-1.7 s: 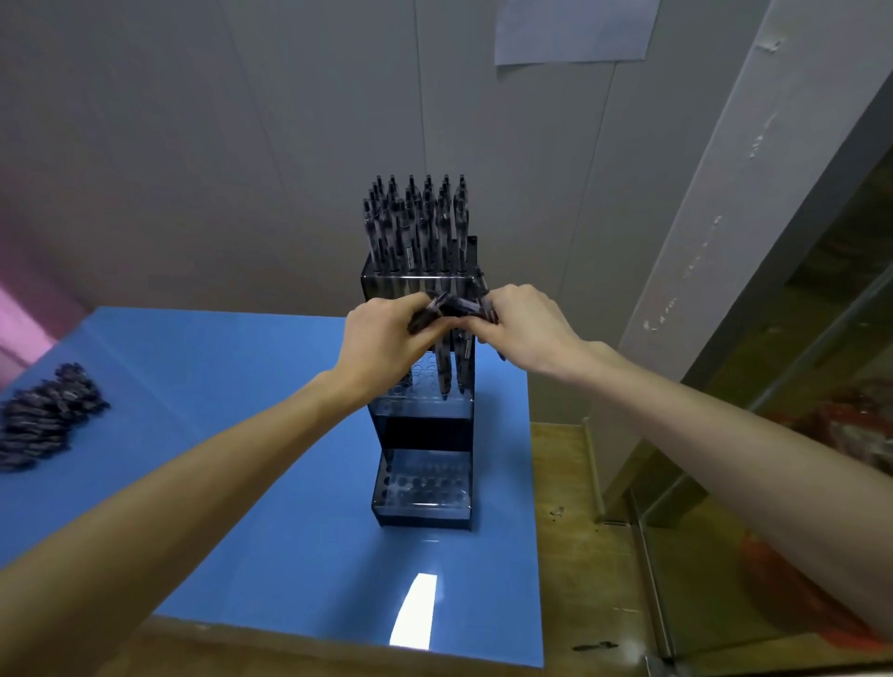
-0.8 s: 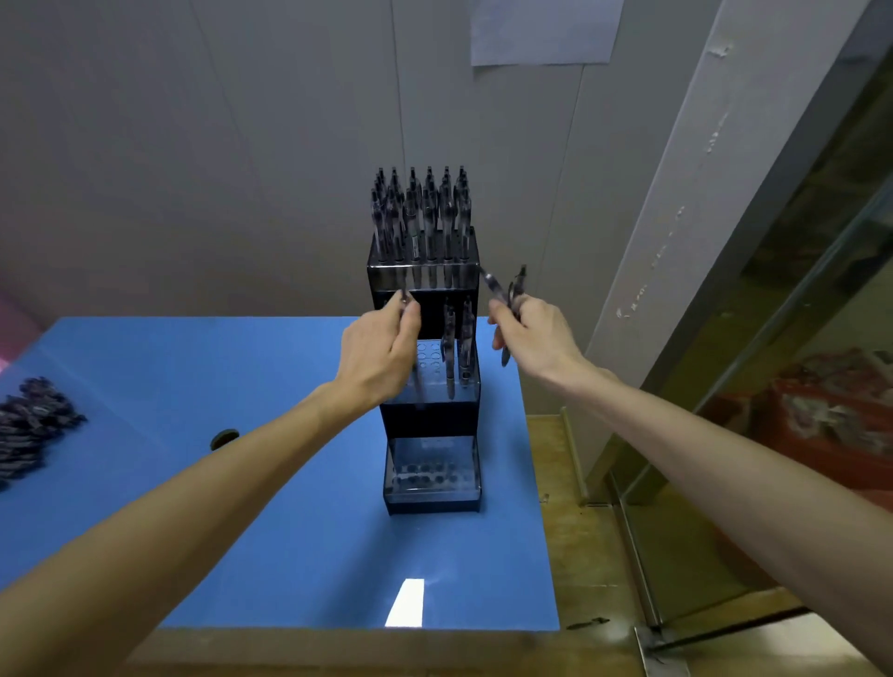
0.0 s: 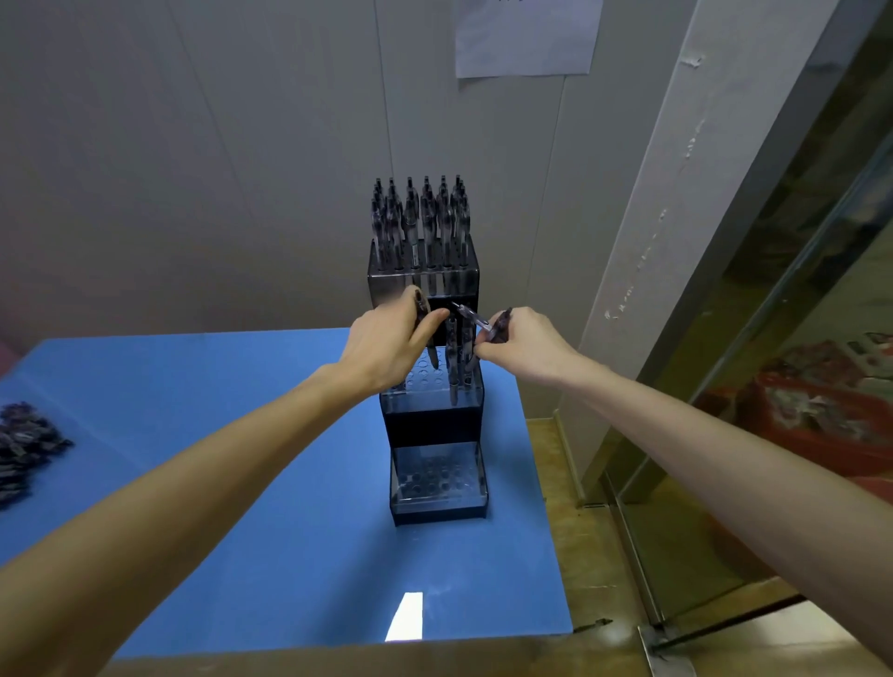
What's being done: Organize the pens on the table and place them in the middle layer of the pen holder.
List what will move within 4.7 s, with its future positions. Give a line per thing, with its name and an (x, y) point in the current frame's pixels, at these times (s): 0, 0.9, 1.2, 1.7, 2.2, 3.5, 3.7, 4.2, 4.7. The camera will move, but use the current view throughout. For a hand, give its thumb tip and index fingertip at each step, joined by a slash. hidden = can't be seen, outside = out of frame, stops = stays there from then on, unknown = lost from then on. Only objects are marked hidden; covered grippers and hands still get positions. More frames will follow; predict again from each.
bunch of black pens: (426, 327) (433, 350) (374, 378) (410, 336) (413, 334) (420, 360) (420, 359) (419, 359) (417, 369)
bunch of black pens: (484, 325) (475, 332) (476, 314) (470, 311) (466, 286) (451, 348) (450, 348) (449, 347) (437, 368)
left hand: (442, 305)/(414, 319) (446, 345)/(424, 353) (415, 325)/(421, 330) (414, 304)/(418, 285) (422, 314)/(427, 293) (428, 338)/(421, 327) (428, 336)/(420, 327) (431, 337)/(419, 330) (366, 377)/(352, 350)
right hand: (481, 347)/(490, 356) (458, 370)/(481, 365) (462, 335)/(477, 340) (459, 278)/(473, 310) (458, 283)/(461, 277) (446, 319)/(447, 319) (451, 321)/(439, 327) (445, 315)/(443, 320) (435, 360)/(433, 321)

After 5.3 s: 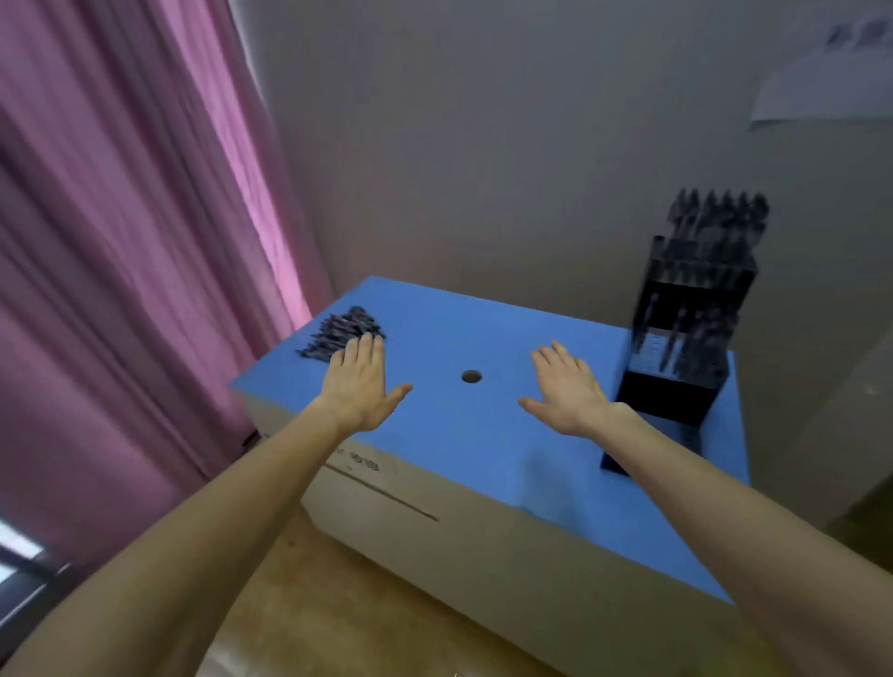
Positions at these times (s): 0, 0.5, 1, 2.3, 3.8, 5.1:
bunch of black pens: hidden hidden hidden (369, 308) (398, 316) (411, 320)
left hand: (408, 380)/(375, 333) (272, 360)/(262, 328) (274, 325)/(271, 307) (340, 301)/(342, 304) (380, 307)/(377, 300) (392, 298)/(389, 300)
right hand: (521, 393)/(538, 346) (363, 334)/(385, 301) (334, 315)/(355, 296) (366, 304)/(377, 304) (395, 312)/(406, 313) (408, 317)/(415, 320)

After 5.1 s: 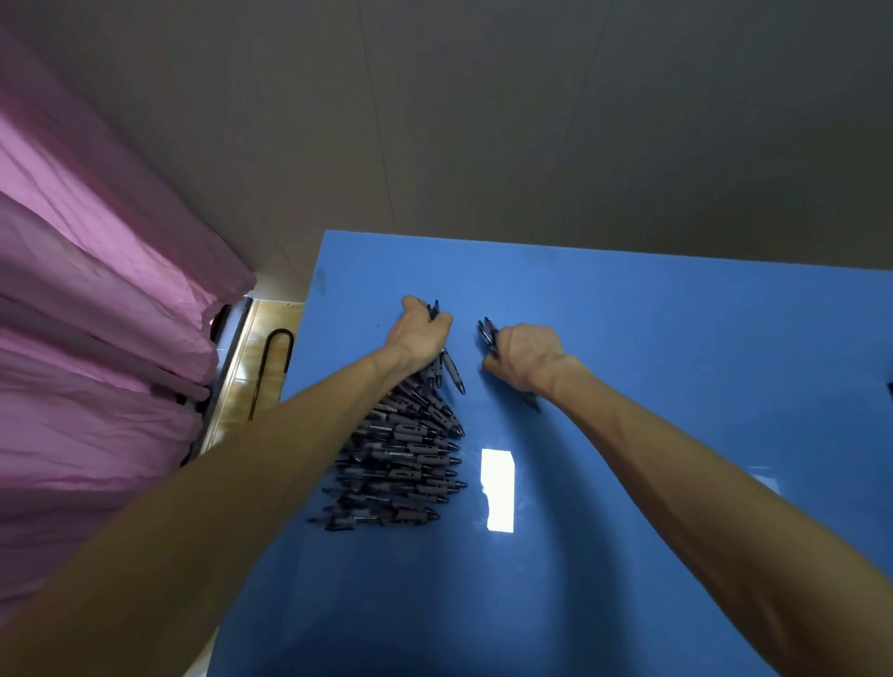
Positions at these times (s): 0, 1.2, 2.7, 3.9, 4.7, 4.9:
bunch of black pens: (501, 355) (676, 651) outside outside outside outside
bunch of black pens: (438, 343) (470, 658) outside outside outside outside
left hand: (442, 313)/(425, 311) (538, 621)/(452, 656) unknown
right hand: (492, 349)/(510, 353) (665, 621)/(673, 654) outside outside outside outside

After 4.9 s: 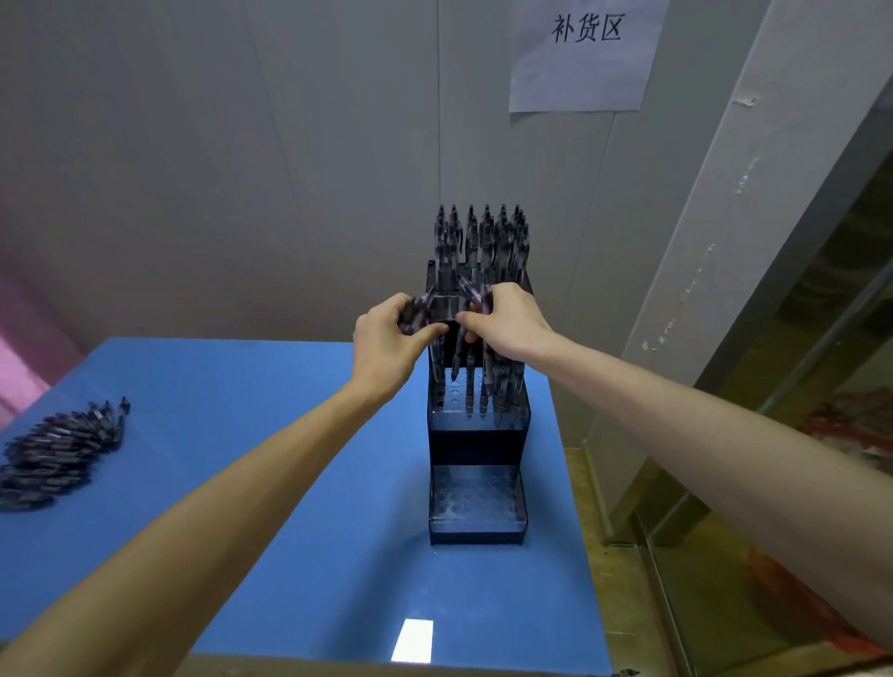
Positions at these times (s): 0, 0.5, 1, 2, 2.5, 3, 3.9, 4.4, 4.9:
bunch of black pens: (476, 310) (476, 308) (461, 316) (482, 297) (508, 311) (491, 314) (466, 322) (469, 318) (461, 318)
bunch of black pens: (416, 315) (436, 334) (418, 333) (388, 352) (400, 337) (415, 335) (419, 330) stops
left hand: (446, 324)/(413, 331) (461, 352)/(438, 355) (445, 342)/(419, 350) (401, 318)/(405, 340) (426, 329)/(422, 337) (440, 336)/(427, 338) stops
right hand: (462, 311)/(474, 325) (461, 325)/(480, 334) (447, 347)/(477, 339) (467, 296)/(498, 327) (475, 320)/(502, 333) (463, 333)/(483, 341) (447, 343)/(469, 350) (461, 337)/(467, 344) (462, 336)/(467, 346)

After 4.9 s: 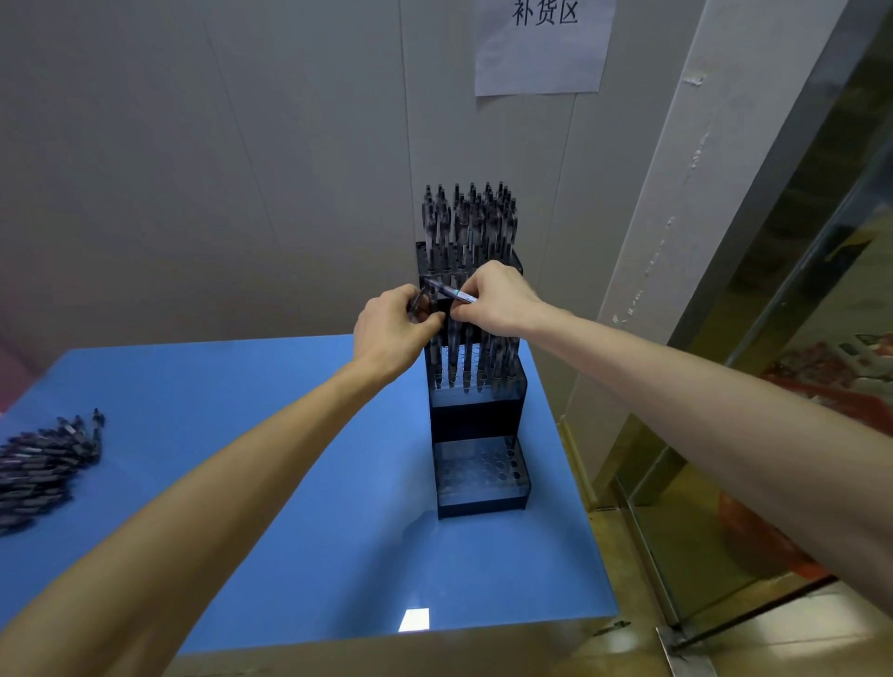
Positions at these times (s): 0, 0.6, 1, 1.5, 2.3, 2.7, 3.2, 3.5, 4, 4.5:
bunch of black pens: (456, 295) (462, 286) (475, 303) (469, 321) (465, 331) (461, 341) (458, 350) (456, 359) (456, 352) (477, 358)
bunch of black pens: (421, 306) (429, 315) (412, 316) (421, 336) (433, 332) (431, 334) (436, 342) (439, 360) stops
left hand: (440, 312)/(426, 316) (445, 327)/(431, 333) (411, 314)/(408, 325) (427, 295)/(427, 287) (443, 314)/(435, 303) (432, 313)/(421, 305) (444, 331)/(424, 324) (451, 355)/(430, 349) (451, 376)/(425, 348) (439, 404)/(405, 347)
right hand: (458, 312)/(464, 321) (462, 289)/(464, 310) (464, 298)/(475, 282) (465, 298)/(469, 291) (461, 299)/(459, 302) (460, 311)/(457, 312) (460, 331)/(455, 325) (462, 338)/(456, 336) (461, 332)/(452, 312) (497, 379)/(513, 319)

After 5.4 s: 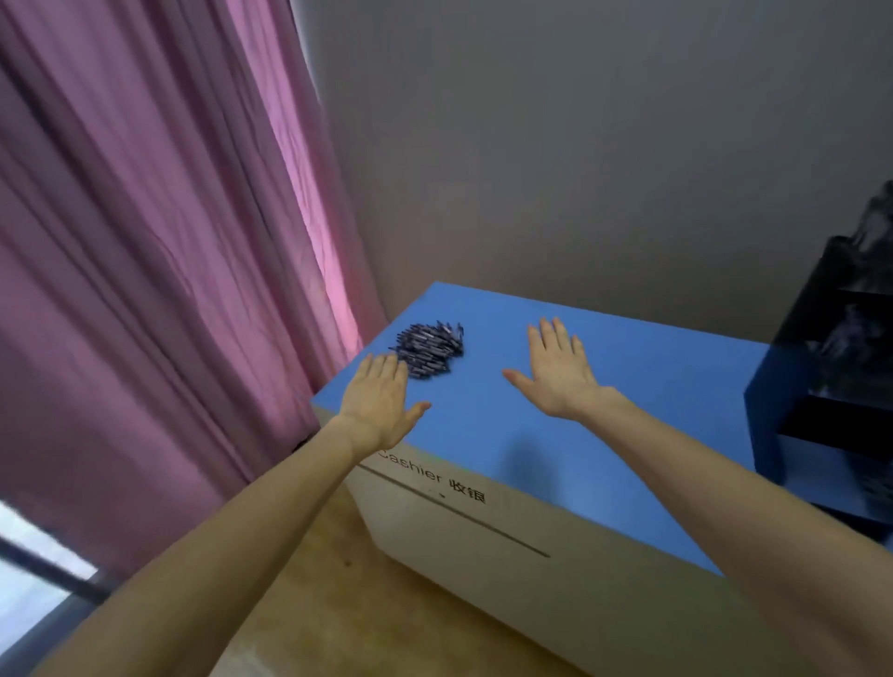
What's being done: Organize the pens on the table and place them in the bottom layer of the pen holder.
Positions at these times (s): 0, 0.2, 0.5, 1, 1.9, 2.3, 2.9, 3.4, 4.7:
bunch of black pens: hidden hidden hidden (444, 324) (456, 329) (463, 333) (458, 331) (462, 332) (479, 337)
bunch of black pens: hidden hidden hidden (425, 325) (439, 338) (441, 339) (442, 341) (450, 341) (462, 350)
left hand: (426, 400)/(400, 358) (350, 382)/(331, 343) (339, 356)/(331, 330) (384, 327)/(382, 315) (429, 323)/(435, 320) (430, 326)/(437, 320) (436, 320)/(439, 314) (442, 325)/(451, 318) (467, 327)/(463, 318)
right hand: (507, 367)/(533, 323) (448, 328)/(480, 292) (414, 331)/(445, 313) (441, 320)/(453, 324) (454, 330)/(460, 327) (460, 332)/(471, 327) (448, 324)/(465, 331) (452, 327)/(469, 324) (477, 328)/(484, 331)

